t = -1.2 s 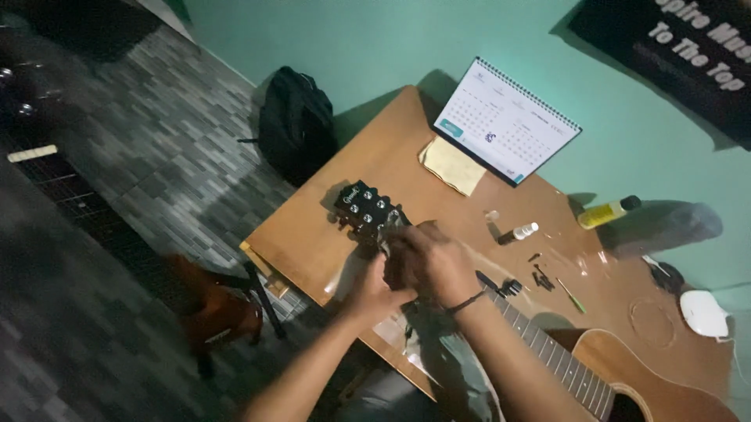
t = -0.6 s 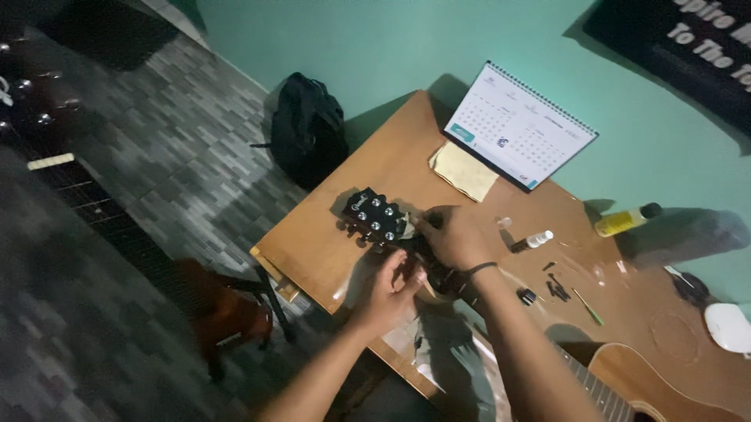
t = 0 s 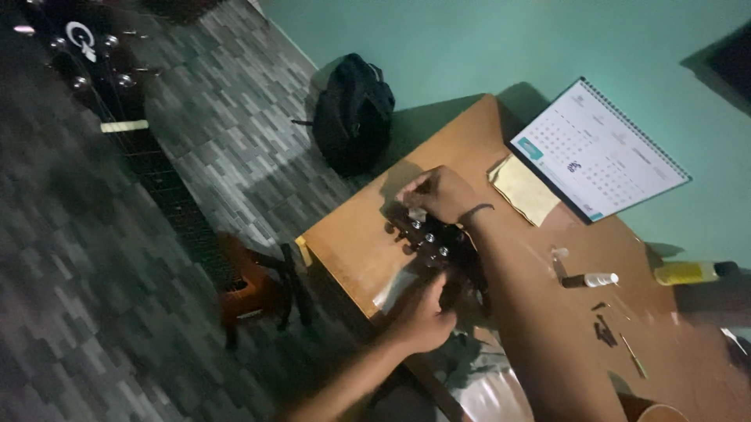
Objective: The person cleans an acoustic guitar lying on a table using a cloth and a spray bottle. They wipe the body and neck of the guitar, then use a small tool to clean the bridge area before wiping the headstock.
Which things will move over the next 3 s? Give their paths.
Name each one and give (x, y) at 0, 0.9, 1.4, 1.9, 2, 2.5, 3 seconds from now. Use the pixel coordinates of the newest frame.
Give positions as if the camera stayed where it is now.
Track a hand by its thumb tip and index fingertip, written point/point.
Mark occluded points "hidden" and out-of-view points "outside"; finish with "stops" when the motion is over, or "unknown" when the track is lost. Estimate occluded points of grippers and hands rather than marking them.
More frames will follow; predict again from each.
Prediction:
small grey cleaning cloth: (417, 215) (456, 221) (459, 258) (475, 248) (471, 247) (472, 252) (477, 265)
left hand: (453, 311)/(446, 274) (476, 307)/(451, 276) (471, 313)/(457, 272) (456, 306)/(443, 261) (448, 302)/(435, 261) (442, 299)/(422, 254) (451, 306)/(435, 252)
right hand: (399, 198)/(402, 202) (457, 224)/(462, 218) (462, 271)/(462, 266) (479, 263)/(477, 261) (479, 256)/(475, 263) (474, 256)/(475, 249) (472, 298)/(484, 277)

